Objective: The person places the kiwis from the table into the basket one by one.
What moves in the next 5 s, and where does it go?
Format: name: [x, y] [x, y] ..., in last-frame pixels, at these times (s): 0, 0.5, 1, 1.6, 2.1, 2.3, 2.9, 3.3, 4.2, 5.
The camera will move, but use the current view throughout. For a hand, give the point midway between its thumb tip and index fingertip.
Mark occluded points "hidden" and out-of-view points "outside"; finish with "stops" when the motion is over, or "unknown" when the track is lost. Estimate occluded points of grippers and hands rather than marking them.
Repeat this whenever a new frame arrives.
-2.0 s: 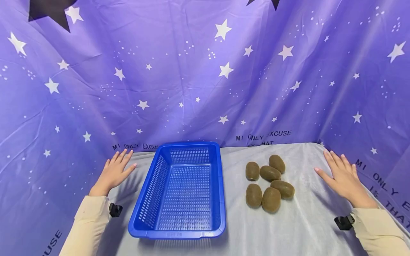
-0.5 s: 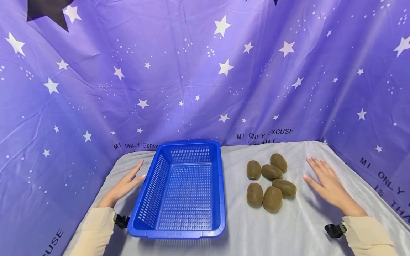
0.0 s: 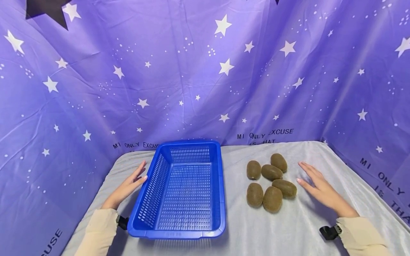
brown kiwi: [284, 188] [284, 188] [284, 187] [285, 187] [287, 182] [287, 180] [283, 177] [280, 176] [258, 173] [238, 171]
right hand: [303, 171] [293, 181] [290, 187] [289, 187] [293, 182] [293, 180] [290, 177] [287, 175] [263, 172] [243, 170]

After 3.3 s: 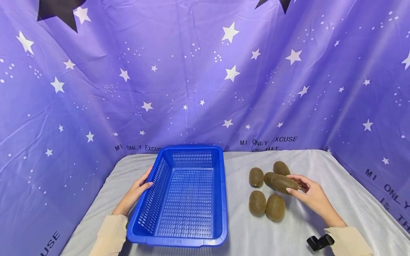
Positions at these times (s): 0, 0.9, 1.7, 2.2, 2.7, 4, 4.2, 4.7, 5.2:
brown kiwi: [284, 184] [261, 181] [241, 178] [225, 183] [214, 183] [187, 228] stops
right hand: [291, 184] [266, 180] [246, 177] [229, 181] [218, 182] [258, 192] [268, 192] [273, 199] [273, 205]

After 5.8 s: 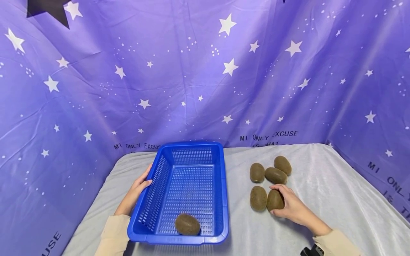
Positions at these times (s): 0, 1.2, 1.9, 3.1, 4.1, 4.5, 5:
brown kiwi: [275, 202] [274, 195] [258, 186] [220, 180] [206, 197] [194, 187] [194, 187]
right hand: [274, 201] [271, 194] [258, 185] [222, 178] [214, 183] [237, 184] [256, 190]

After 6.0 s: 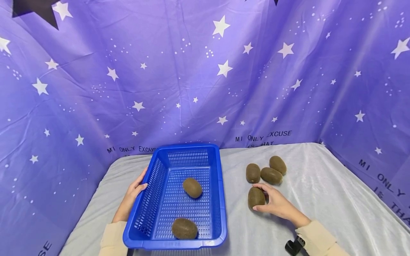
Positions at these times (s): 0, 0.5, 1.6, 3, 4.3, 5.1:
brown kiwi: [256, 199] [255, 196] [234, 179] [213, 184] [190, 186] [190, 186]
right hand: [256, 198] [255, 194] [234, 177] [212, 183] [237, 180] [256, 172]

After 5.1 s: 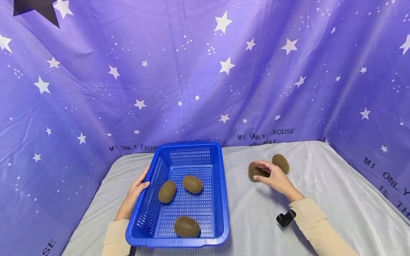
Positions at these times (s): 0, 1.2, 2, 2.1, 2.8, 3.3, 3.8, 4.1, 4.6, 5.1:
brown kiwi: [255, 171] [255, 171] [256, 171] [255, 171] [242, 165] [227, 170] [216, 177] [213, 180] [202, 199] [202, 199]
right hand: [258, 170] [258, 168] [259, 169] [258, 169] [245, 164] [230, 168] [218, 176] [216, 179] [236, 177] [269, 169]

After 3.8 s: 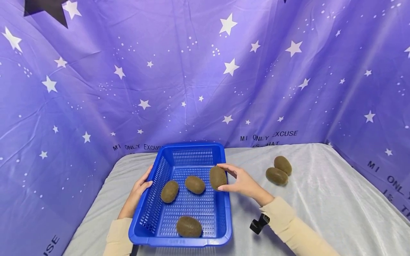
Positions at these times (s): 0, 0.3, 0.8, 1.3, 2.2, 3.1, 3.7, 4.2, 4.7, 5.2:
brown kiwi: [218, 178] [216, 181] [205, 199] stops
brown kiwi: [277, 176] [277, 176] [277, 176] [277, 176] [277, 176] [275, 175] [267, 171] [257, 168] [244, 168] [229, 172]
right hand: [221, 177] [218, 179] [239, 178] [272, 171] [280, 174] [281, 174] [273, 170] [262, 167] [249, 167] [234, 171]

